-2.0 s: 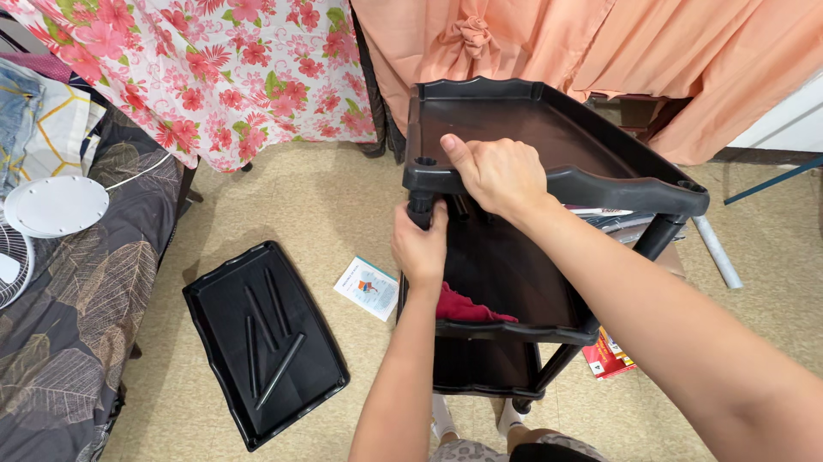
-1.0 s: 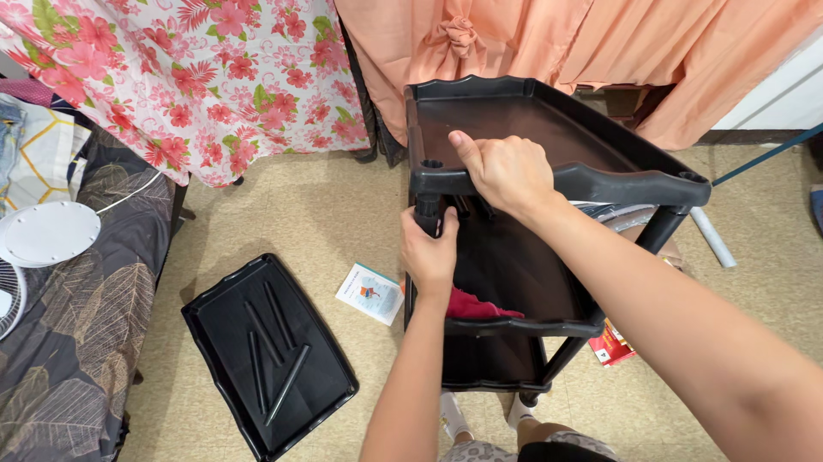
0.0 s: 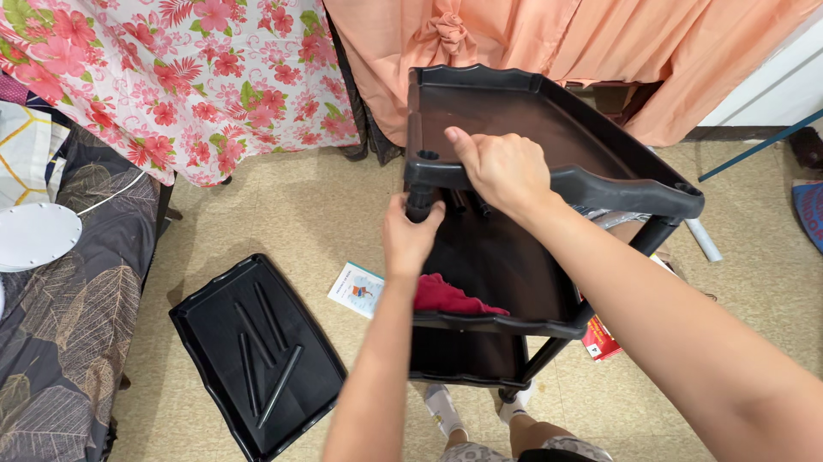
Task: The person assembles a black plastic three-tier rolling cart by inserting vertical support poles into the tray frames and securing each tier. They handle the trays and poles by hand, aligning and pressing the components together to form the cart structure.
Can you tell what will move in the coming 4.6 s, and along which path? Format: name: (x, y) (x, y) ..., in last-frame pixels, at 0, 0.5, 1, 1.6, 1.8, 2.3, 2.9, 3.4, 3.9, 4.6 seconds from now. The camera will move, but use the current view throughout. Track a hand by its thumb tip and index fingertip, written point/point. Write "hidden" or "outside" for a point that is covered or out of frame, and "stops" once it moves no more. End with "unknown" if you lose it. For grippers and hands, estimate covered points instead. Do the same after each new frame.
black plastic tray with brownish surface: (527, 133) (517, 140) (517, 144) (497, 154) (508, 160) (511, 152) (515, 142) (536, 140) (523, 139) (516, 136)
black tiered rolling cart: (489, 276) (475, 274) (468, 274) (476, 292) (481, 289) (493, 282) (484, 269) (497, 262) (494, 264) (483, 258)
black support pole: (414, 234) (391, 245) (387, 250) hidden hidden hidden (547, 233) stops
black support pole: (637, 254) (637, 254) (637, 254) (637, 254) (637, 254) (637, 254) (668, 257) (737, 260) (752, 271) (712, 258)
left hand: (441, 203)/(421, 203) (428, 208)/(415, 215) (411, 230)/(372, 199) (400, 207)/(387, 156) (392, 208)/(381, 161) (397, 204)/(352, 157) (604, 223)/(571, 217) (598, 219)/(570, 217) (592, 217)/(560, 221) (574, 227)/(559, 223)
right hand: (451, 136)/(472, 163) (443, 144)/(465, 170) (430, 140)/(455, 168) (471, 215)/(477, 182) (585, 264)/(580, 205) (578, 238)/(601, 212) (574, 218)/(595, 195) (579, 176)/(573, 185) (541, 191)/(568, 190) (540, 190)/(559, 190)

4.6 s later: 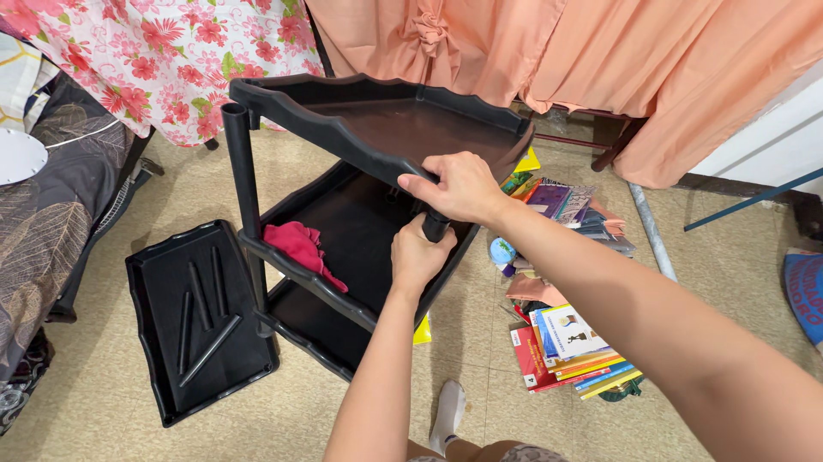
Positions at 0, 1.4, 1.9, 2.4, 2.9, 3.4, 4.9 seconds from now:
black plastic tray with brownish surface: (392, 126) (380, 149) (390, 138) (392, 137) (394, 125) (398, 123) (392, 113)
black support pole: (427, 244) (420, 259) (418, 268) (424, 252) (427, 234) (445, 228) (441, 231)
left hand: (452, 231)/(443, 225) (448, 253)/(440, 254) (454, 229)/(426, 233) (453, 234)/(447, 230) (459, 213)/(438, 209) (475, 207)/(465, 207) (470, 228)/(461, 228)
right hand: (407, 183)/(438, 189) (453, 179)/(455, 178) (459, 174)/(472, 176) (464, 170)/(471, 167) (466, 146)/(469, 146) (479, 146)/(479, 144) (475, 149)/(475, 147)

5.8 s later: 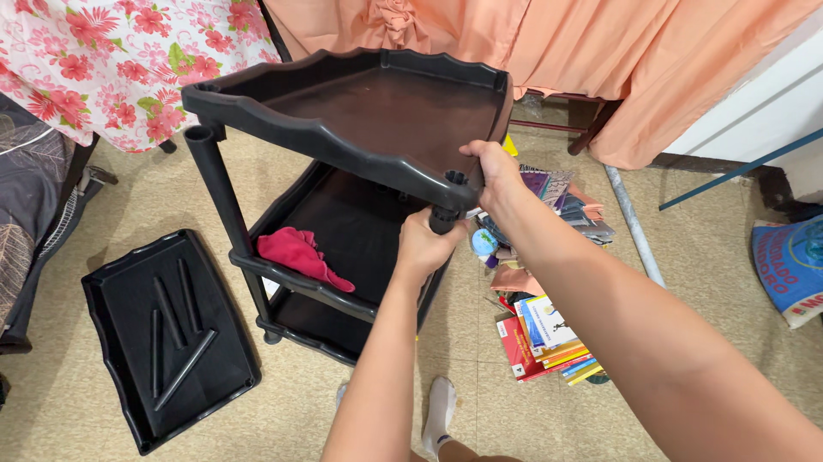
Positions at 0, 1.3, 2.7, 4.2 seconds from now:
black plastic tray with brownish surface: (373, 118) (376, 120) (447, 139) (543, 192)
black tiered rolling cart: (341, 241) (342, 248) (377, 245) (377, 234)
black support pole: (435, 241) (431, 259) (442, 303) (439, 314)
left hand: (469, 223)/(459, 220) (457, 265)/(444, 263) (456, 299)/(436, 266) (452, 212)/(437, 204)
right hand: (466, 148)/(467, 148) (467, 148)/(467, 146) (540, 151)/(534, 147) (632, 236)/(626, 231)

